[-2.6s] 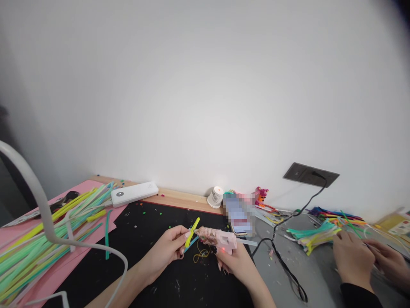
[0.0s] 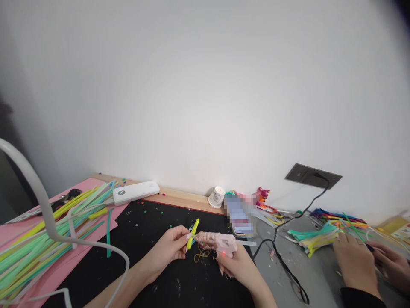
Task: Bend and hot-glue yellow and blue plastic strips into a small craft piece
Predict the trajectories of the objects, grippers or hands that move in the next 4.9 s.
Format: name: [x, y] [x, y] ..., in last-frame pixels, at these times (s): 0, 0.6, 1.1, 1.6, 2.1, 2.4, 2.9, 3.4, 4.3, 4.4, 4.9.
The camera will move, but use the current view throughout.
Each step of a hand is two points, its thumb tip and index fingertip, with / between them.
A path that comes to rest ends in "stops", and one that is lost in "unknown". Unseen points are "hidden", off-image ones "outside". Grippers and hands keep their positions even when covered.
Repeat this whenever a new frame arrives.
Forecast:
folded yellow strip: [193, 234] [194, 235] [194, 237] [194, 236] [192, 234] [191, 232] [191, 232] [187, 225] [194, 231] [197, 237] [197, 246]
pink hot glue gun: [222, 243] [224, 239] [226, 236] [226, 236] [221, 244] [219, 248] [218, 249] [236, 256] [271, 255] [269, 243] [275, 259]
left hand: [196, 232]/[192, 242] [195, 234]/[191, 243] [195, 236]/[192, 245] [194, 237]/[192, 245] [193, 233]/[190, 242] [193, 232]/[190, 241] [192, 231]/[190, 240] [187, 225]/[186, 233] [193, 230]/[192, 240] [196, 237]/[195, 245] [197, 246]/[198, 251]
right hand: [216, 254]/[214, 258] [217, 249]/[215, 251] [219, 241]/[213, 234] [219, 242]/[214, 236] [216, 257]/[211, 258] [215, 263]/[206, 258] [216, 262]/[207, 258] [234, 270]/[227, 265] [280, 262]/[273, 248] [257, 254]/[251, 245] [202, 241]/[200, 244]

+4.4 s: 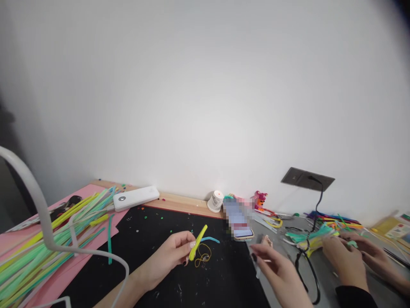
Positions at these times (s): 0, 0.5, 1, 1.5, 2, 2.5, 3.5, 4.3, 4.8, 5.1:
folded yellow strip: [198, 242] [198, 250] [202, 235] [191, 230] [186, 223] [186, 224] [194, 233] [196, 236] [195, 235] [198, 238]
pink hot glue gun: [266, 246] [272, 261] stops
left hand: [197, 241]/[196, 250] [198, 250]/[199, 255] [198, 241]/[200, 237] [191, 230]/[192, 232] [185, 227]/[186, 228] [185, 225]/[186, 226] [194, 234]/[197, 234] [195, 238]/[197, 237] [194, 236]/[194, 243] [195, 240]/[191, 252]
right hand: [256, 257]/[250, 248] [203, 246]/[201, 248] [206, 238]/[204, 241] [217, 233]/[218, 226] [230, 219]/[239, 206] [227, 218]/[231, 206] [199, 238]/[199, 239] [204, 239]/[203, 241] stops

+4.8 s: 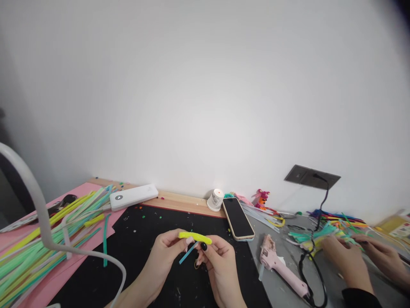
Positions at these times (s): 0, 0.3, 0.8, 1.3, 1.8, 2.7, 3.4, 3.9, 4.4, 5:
folded yellow strip: [195, 236] [197, 239] [197, 240] [198, 241] [201, 239] [197, 235] [199, 237] [199, 241] [199, 248] [200, 240]
left hand: [194, 237]/[193, 245] [195, 241]/[190, 255] [198, 240]/[193, 254] [197, 241]/[197, 247] [200, 245]/[201, 242] [196, 238]/[198, 237] [198, 238]/[198, 241] [199, 241]/[197, 247] [197, 247]/[196, 259] [199, 244]/[200, 244]
right hand: [202, 242]/[201, 243] [205, 240]/[204, 242] [204, 242]/[202, 245] [205, 243]/[204, 241] [208, 240]/[206, 238] [203, 238]/[202, 240] [203, 240]/[202, 239] [203, 243]/[203, 242] [205, 251]/[205, 253] [205, 242]/[205, 244]

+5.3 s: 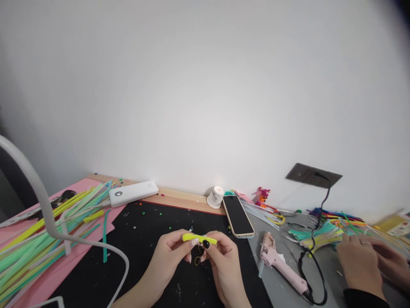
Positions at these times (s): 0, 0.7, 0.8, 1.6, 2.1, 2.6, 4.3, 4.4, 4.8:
folded yellow strip: [200, 238] [202, 248] [206, 248] [201, 267] [198, 256] [196, 261] [192, 237] stops
pink hot glue gun: [275, 260] [275, 260] [275, 260] [275, 260] [275, 260] [275, 260] [285, 250] [278, 247] [225, 242]
left hand: [199, 237]/[198, 247] [196, 249]/[201, 251] [199, 253]/[204, 250] [202, 252]/[200, 264] [201, 251]/[197, 262] [201, 250]/[199, 269] [194, 235]/[192, 238] [192, 235]/[191, 237] [190, 236]/[190, 239]
right hand: [204, 241]/[205, 240] [208, 248]/[209, 247] [211, 249]/[212, 248] [207, 267]/[208, 263] [203, 254]/[202, 251] [203, 259]/[201, 256] [275, 254]/[272, 240] [265, 252]/[262, 241] [218, 249]/[212, 238]

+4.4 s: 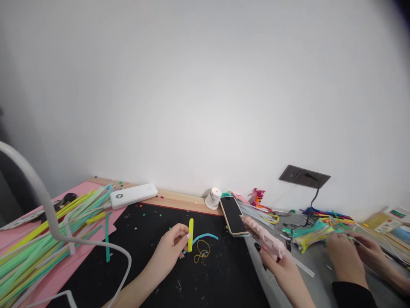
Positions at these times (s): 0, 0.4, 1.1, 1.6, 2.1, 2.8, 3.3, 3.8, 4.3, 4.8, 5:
pink hot glue gun: [270, 241] [223, 238] [220, 242] [221, 241] [223, 238] [221, 241] [221, 242] [220, 243] [218, 245] stops
right hand: [259, 248]/[257, 238] [216, 246]/[210, 236] [214, 251]/[212, 255] [215, 248]/[212, 251] [216, 245]/[209, 238] [216, 249]/[209, 247] [216, 250]/[213, 255] [215, 252]/[214, 256] [215, 254]/[212, 258] stops

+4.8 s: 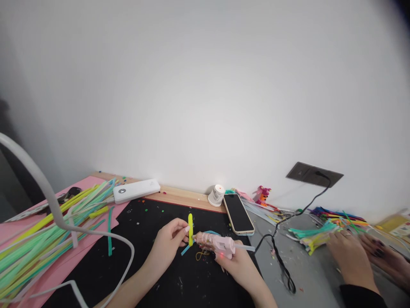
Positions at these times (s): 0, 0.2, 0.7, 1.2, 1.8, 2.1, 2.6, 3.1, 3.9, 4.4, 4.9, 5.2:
folded yellow strip: [190, 229] [190, 229] [189, 226] [189, 226] [191, 230] [189, 227] [191, 230] [196, 240] [194, 235] [194, 235] [196, 236] [198, 239]
pink hot glue gun: [221, 245] [220, 245] [221, 247] [221, 245] [222, 244] [222, 245] [224, 243] [228, 238] [250, 241] [270, 242] [276, 245] [276, 245]
left hand: [191, 227]/[189, 231] [190, 226]/[189, 230] [189, 224]/[187, 227] [189, 224]/[187, 227] [192, 227]/[190, 231] [190, 226]/[188, 228] [191, 227]/[190, 229] [195, 237]/[195, 240] [194, 232]/[194, 235] [195, 230]/[193, 234] [197, 233]/[195, 237] [199, 235]/[198, 239]
right hand: [218, 255]/[212, 256] [217, 256]/[211, 257] [218, 258]/[215, 261] [218, 257]/[214, 260] [218, 253]/[212, 251] [218, 255]/[212, 255] [219, 253]/[211, 248] [221, 246]/[214, 240] [248, 247]/[244, 240] [274, 249]/[276, 246] [253, 238]/[250, 233] [204, 236]/[200, 245]

